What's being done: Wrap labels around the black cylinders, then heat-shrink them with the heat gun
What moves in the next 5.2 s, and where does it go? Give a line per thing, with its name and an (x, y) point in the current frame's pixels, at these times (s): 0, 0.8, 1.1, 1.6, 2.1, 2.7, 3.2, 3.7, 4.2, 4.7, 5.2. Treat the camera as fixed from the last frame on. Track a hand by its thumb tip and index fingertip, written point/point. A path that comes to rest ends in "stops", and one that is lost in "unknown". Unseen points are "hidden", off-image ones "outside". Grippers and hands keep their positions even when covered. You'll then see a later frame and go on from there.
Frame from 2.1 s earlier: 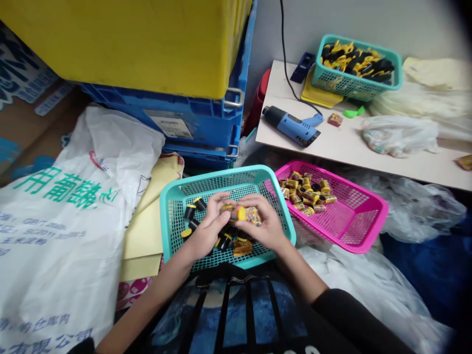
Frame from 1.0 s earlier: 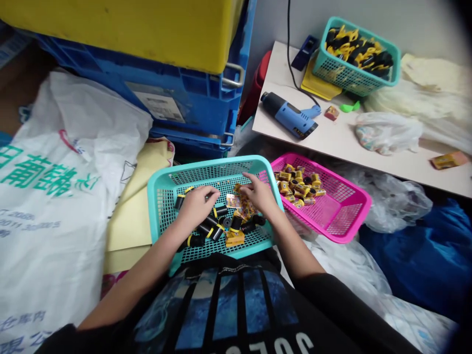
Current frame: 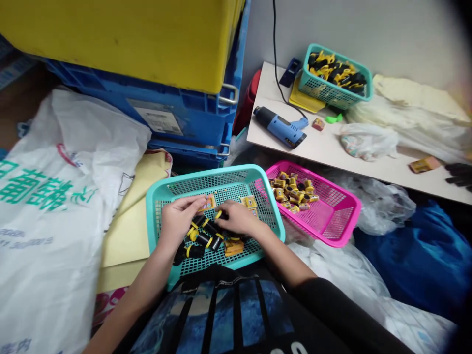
yellow printed label sleeve: (209, 202) (212, 206) (209, 209) (214, 212) (215, 218) (216, 219) (300, 192) hidden hidden hidden hidden
black cylinder with yellow cap: (221, 215) (224, 203) (218, 208) (220, 211) (220, 219) (220, 219) (304, 193) hidden hidden hidden hidden
yellow printed label sleeve: hidden hidden hidden hidden hidden hidden hidden (229, 207) (220, 202) (207, 204) (205, 202)
black cylinder with yellow cap: hidden hidden hidden hidden hidden hidden hidden hidden hidden (217, 214) (233, 209)
left hand: (205, 197)/(204, 196) (219, 208)/(217, 199) (221, 214)/(218, 202) (219, 219)/(221, 203) (212, 217)/(222, 209) (227, 223)/(225, 210) (227, 214)/(229, 200) (223, 228)/(229, 229) (227, 208)/(219, 194) (205, 200)/(199, 200) (201, 200)/(200, 200)
right hand: (219, 220)/(218, 213) (224, 211)/(225, 198) (227, 205)/(214, 199) (228, 209)/(218, 198) (233, 219)/(220, 208) (233, 210)/(223, 206) (291, 201)/(302, 189) (230, 207)/(229, 203) (228, 195)/(232, 200) (213, 222)/(210, 210) (236, 201)/(227, 193)

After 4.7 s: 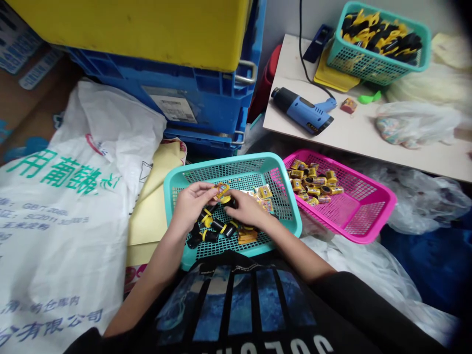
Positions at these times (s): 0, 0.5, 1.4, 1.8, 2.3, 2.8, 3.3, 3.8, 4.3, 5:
yellow printed label sleeve: (222, 192) (219, 190) (224, 192) (230, 199) (225, 192) (227, 198) (229, 202) (223, 201) (228, 205) hidden
black cylinder with yellow cap: (231, 203) (248, 198) (252, 204) (256, 194) (237, 222) hidden hidden hidden hidden hidden
black cylinder with yellow cap: hidden hidden hidden hidden hidden (253, 189) (244, 199) (235, 200) (236, 205) hidden
left hand: (220, 187)/(214, 188) (216, 188)/(214, 188) (221, 190)/(220, 189) (225, 198)/(226, 193) (222, 192)/(222, 189) (221, 196)/(223, 192) (225, 197)/(227, 194) (235, 205)/(234, 194) (236, 204)/(235, 198) (233, 198)/(236, 195)
right hand: (227, 210)/(224, 198) (251, 190)/(242, 181) (250, 196)/(240, 180) (260, 185)/(252, 180) (234, 226)/(233, 211) (253, 195)/(252, 183) (247, 201)/(244, 193) (242, 196)/(230, 193) (247, 195)/(232, 196) (265, 191)/(266, 187)

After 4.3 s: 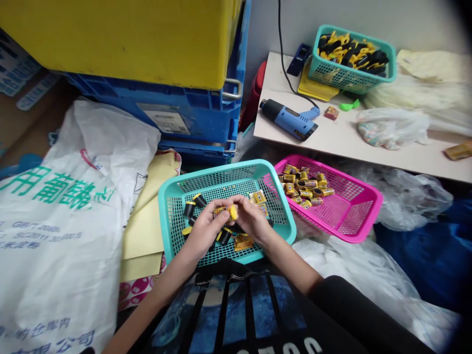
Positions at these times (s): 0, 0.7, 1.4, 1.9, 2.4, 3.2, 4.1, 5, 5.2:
yellow printed label sleeve: hidden (241, 204) (238, 198) (224, 197) (223, 190) (206, 204) (150, 212) (130, 223) (149, 228)
black cylinder with yellow cap: hidden hidden hidden hidden hidden hidden (196, 195) (176, 212) (186, 217)
left hand: (229, 211)/(228, 205) (227, 205)/(230, 202) (222, 204)/(226, 203) (225, 198)/(219, 190) (218, 195)/(220, 190) (206, 198)/(203, 188) (167, 196)/(177, 193) (180, 217)/(179, 204) (192, 221)/(191, 210)
right hand: (240, 202)/(226, 203) (259, 197)/(259, 193) (240, 195)/(242, 195) (229, 196)/(231, 192) (226, 194)/(224, 181) (217, 193)/(217, 201) (195, 202)/(201, 183) (178, 206)/(173, 201) (191, 212)/(186, 207)

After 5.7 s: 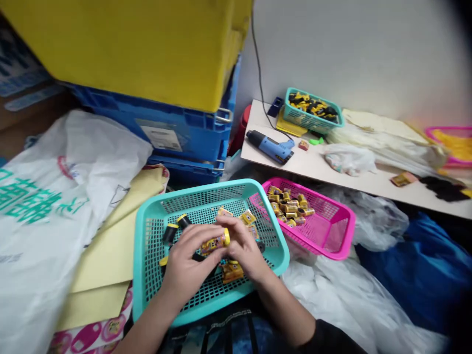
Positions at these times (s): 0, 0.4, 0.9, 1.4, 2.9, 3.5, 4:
yellow printed label sleeve: hidden hidden hidden (200, 226) (181, 232) (201, 237) (205, 242)
black cylinder with yellow cap: hidden hidden hidden hidden (211, 224) (215, 233) (213, 240)
left hand: (222, 246)/(224, 232) (197, 237)/(201, 226) (190, 237)/(192, 233) (203, 237)/(192, 220) (174, 234)/(174, 228) (197, 236)/(195, 227) (218, 248)/(212, 232)
right hand: (223, 243)/(216, 224) (259, 212)/(261, 203) (212, 227)/(209, 226) (226, 224)/(214, 218) (211, 231)/(211, 218) (215, 241)/(213, 227) (224, 236)/(208, 231)

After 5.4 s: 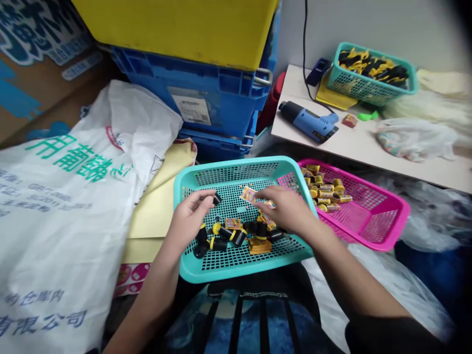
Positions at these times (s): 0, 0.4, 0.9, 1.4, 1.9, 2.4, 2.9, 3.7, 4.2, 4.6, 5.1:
yellow printed label sleeve: (234, 224) (229, 213) (211, 196) (200, 190) (213, 199) (227, 204) (236, 214) (333, 187) hidden hidden hidden
black cylinder with yellow cap: (215, 199) (215, 199) (215, 199) (215, 199) (243, 189) (238, 204) (237, 217) (340, 189) hidden hidden hidden
yellow printed label sleeve: hidden hidden hidden hidden hidden hidden (250, 190) (250, 190) (245, 191) (246, 193) (235, 199)
left hand: (214, 198)/(216, 194) (214, 204)/(217, 201) (214, 203)/(209, 194) (198, 189)/(194, 184) (207, 196)/(206, 195) (216, 203)/(215, 197) (242, 223)/(239, 207) (214, 201)/(212, 180) (195, 198)/(201, 193) (206, 199)/(212, 196) (221, 203)/(218, 194)
right hand: (257, 206)/(259, 200) (234, 210)/(234, 210) (216, 203)/(218, 201) (210, 195)/(213, 193) (244, 193)/(247, 181) (238, 211)/(238, 198) (245, 206)/(225, 200) (316, 197)/(339, 176) (248, 190)/(251, 188) (252, 192)/(253, 188) (237, 199)/(237, 188)

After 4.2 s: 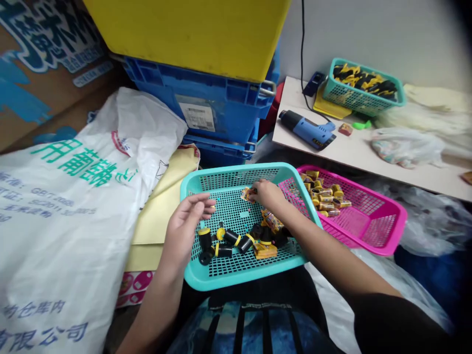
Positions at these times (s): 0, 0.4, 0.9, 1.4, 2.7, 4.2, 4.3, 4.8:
yellow printed label sleeve: (249, 195) (250, 197) (241, 202) (235, 204) (198, 199) (229, 214) (232, 215) (286, 204)
black cylinder with yellow cap: hidden hidden hidden hidden (208, 210) (238, 213) (240, 214) (290, 202)
left hand: (204, 201)/(209, 196) (214, 202)/(219, 199) (229, 206)/(225, 198) (229, 208)/(232, 209) (194, 199)/(193, 196) (240, 215)/(238, 203) (233, 212)/(238, 201) (232, 213)/(235, 195)
right hand: (252, 193)/(254, 191) (255, 195)/(256, 191) (243, 202)/(242, 191) (244, 202)/(247, 205) (210, 214)/(202, 206) (254, 201)/(236, 197) (248, 216)/(239, 197) (297, 209)/(298, 191)

